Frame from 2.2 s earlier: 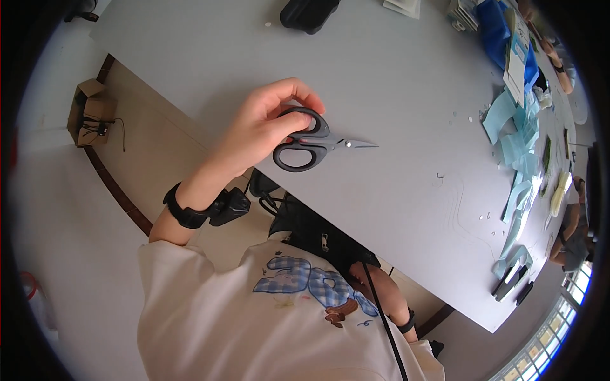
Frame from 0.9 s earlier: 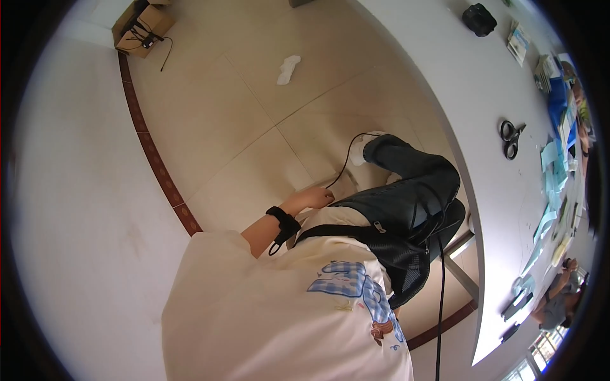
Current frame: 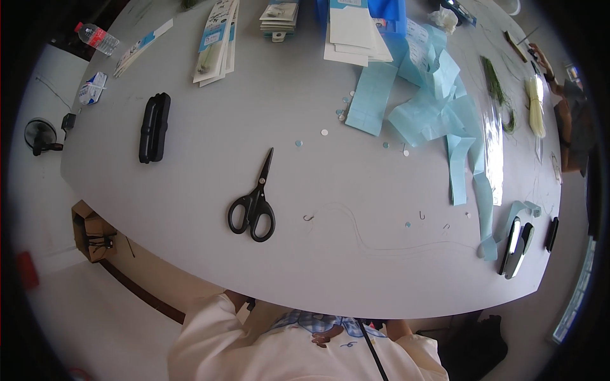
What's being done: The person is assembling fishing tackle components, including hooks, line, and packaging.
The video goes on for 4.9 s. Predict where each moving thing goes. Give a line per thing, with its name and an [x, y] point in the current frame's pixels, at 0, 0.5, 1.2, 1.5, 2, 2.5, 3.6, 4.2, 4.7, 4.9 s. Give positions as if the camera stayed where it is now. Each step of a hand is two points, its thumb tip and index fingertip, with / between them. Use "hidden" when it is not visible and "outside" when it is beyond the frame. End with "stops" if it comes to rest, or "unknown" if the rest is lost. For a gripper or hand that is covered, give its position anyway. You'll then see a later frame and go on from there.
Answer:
black scissors: [256, 198] [256, 198] [256, 198] [256, 198] [256, 198] [265, 187] [395, 254] [390, 268] [385, 273] [365, 281]
thin fishing line: [367, 248] [367, 248] [367, 248] [367, 248] [367, 248] [367, 248] hidden [379, 241] [379, 242] [381, 252]
left hand: [266, 278]/[270, 265] [258, 312]/[257, 302] [198, 229]/[199, 228] [185, 248]/[183, 248] [163, 227]/[160, 208] [254, 196]/[241, 190] [311, 239]/[319, 221] [312, 226]/[314, 221] [307, 227]/[303, 233] [301, 234]/[297, 239]
right hand: [394, 266]/[389, 267] [362, 319]/[358, 315] [442, 303]/[439, 304] [471, 313]/[469, 311] [465, 276]/[462, 279] [491, 309]/[485, 301] [396, 266]/[402, 256] [415, 276]/[374, 280] [388, 293]/[365, 284] [369, 300]/[354, 295]

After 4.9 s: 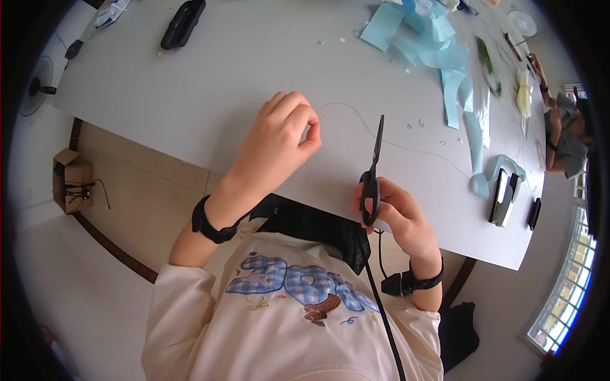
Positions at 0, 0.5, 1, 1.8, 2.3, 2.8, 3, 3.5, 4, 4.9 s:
black scissors: [372, 178] [401, 153] [433, 160] [369, 186] [364, 181] [361, 178] [358, 174] [358, 171] [358, 170] [401, 123]
small fishing hook: hidden [350, 168] [344, 155] [344, 149] [340, 146] [339, 144] [336, 139] [333, 140] [329, 140] [330, 155]
thin fishing line: [389, 144] [385, 150] [382, 156] [402, 149] [398, 148] [395, 146] [395, 147] [394, 148] [384, 145] [384, 145]
left hand: [310, 126]/[307, 128] [339, 171]/[338, 169] [336, 158]/[330, 158] [331, 154]/[331, 152] [330, 147]/[328, 147] [328, 147]/[328, 147] [327, 140]/[327, 142] [324, 141]/[325, 143] [321, 140]/[322, 143] [321, 156]/[320, 156]
right hand: [374, 202]/[357, 200] [366, 166]/[368, 165] [391, 163]/[402, 158] [390, 199]/[355, 239] [380, 198]/[361, 237] [375, 197]/[364, 234] [368, 183]/[361, 223] [370, 183]/[357, 226] [372, 182]/[361, 223] [416, 147]/[423, 136]

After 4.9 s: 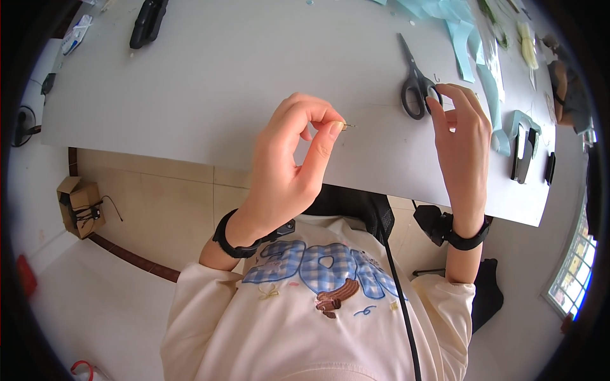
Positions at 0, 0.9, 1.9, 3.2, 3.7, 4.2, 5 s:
small fishing hook: [346, 125] [382, 171] [376, 181] [378, 200] [379, 200] [374, 202] [373, 199]
left hand: [334, 127]/[334, 127] [365, 167]/[369, 167] [348, 174]/[362, 176] [355, 187]/[364, 193] [358, 198]/[369, 195] [352, 205]/[365, 201] [351, 199]/[363, 195]
right hand: [435, 104]/[441, 92] [389, 180]/[392, 173] [384, 191]/[389, 182] [387, 207]/[387, 202] [389, 208]/[386, 202] [385, 210]/[381, 204] [386, 212]/[383, 203]

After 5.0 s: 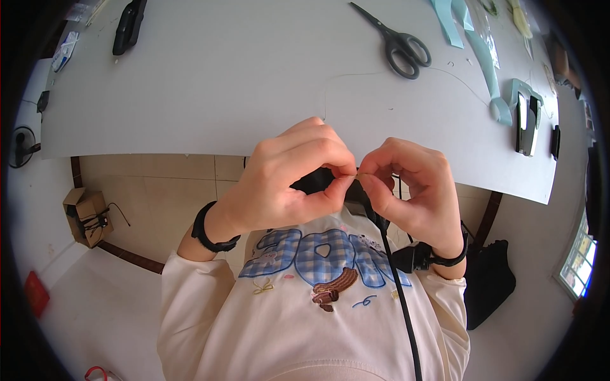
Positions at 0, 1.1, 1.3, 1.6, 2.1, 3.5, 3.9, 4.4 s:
small fishing hook: [356, 174] [357, 169] [354, 167] [355, 160] [361, 172] [357, 190] [357, 183] [357, 172]
right hand: [373, 189]/[368, 178] [366, 184]/[368, 174] [365, 182]/[367, 172] [364, 176]/[368, 165] [370, 181]/[372, 172] unknown

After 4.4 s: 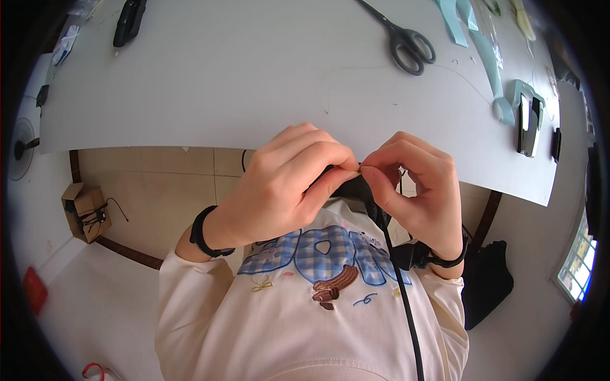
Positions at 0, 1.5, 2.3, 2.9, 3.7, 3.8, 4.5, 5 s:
small fishing hook: [360, 168] [353, 174] [354, 175] [357, 176] [355, 188] [355, 187] [357, 158] [362, 136]
left hand: [335, 168]/[340, 165] [336, 171]/[335, 167] [335, 168]/[338, 166] [334, 168]/[344, 167] [326, 177]/[340, 180] [326, 178]/[338, 181] [342, 160]/[340, 153] [344, 137]/[342, 131]
right hand: [370, 176]/[369, 165] [369, 163]/[367, 161] [368, 182]/[365, 177] [373, 183]/[368, 180] [369, 189]/[363, 186] [368, 190]/[361, 187] [370, 168]/[370, 165] [373, 149]/[372, 146]

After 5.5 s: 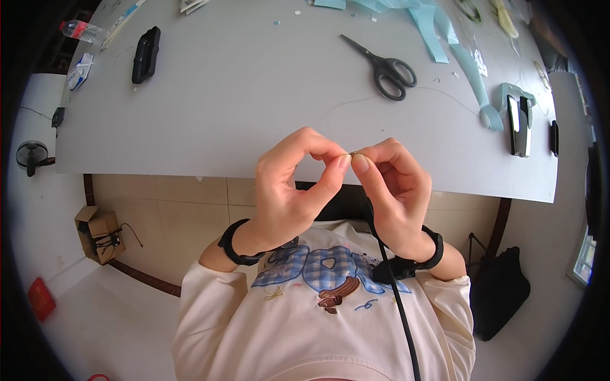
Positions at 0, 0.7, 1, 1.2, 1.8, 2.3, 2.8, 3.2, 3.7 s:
small fishing hook: [352, 153] [353, 173] [356, 163] [360, 153] [355, 150] [353, 142] [357, 140] [355, 144] [351, 147]
left hand: [340, 162]/[338, 160] [338, 177]/[338, 175] [345, 163]/[342, 163] [345, 157]/[345, 154] [346, 151]/[344, 146] [347, 148]/[342, 147] [344, 144]/[343, 142] [339, 149]/[342, 144] [337, 154]/[337, 147]
right hand: [358, 166]/[357, 163] [363, 177]/[364, 172] [364, 164]/[362, 164] [370, 153]/[365, 156] [362, 153]/[360, 153] [359, 148]/[355, 147] [365, 140]/[360, 141] [365, 145]/[357, 146] [363, 151]/[358, 149]

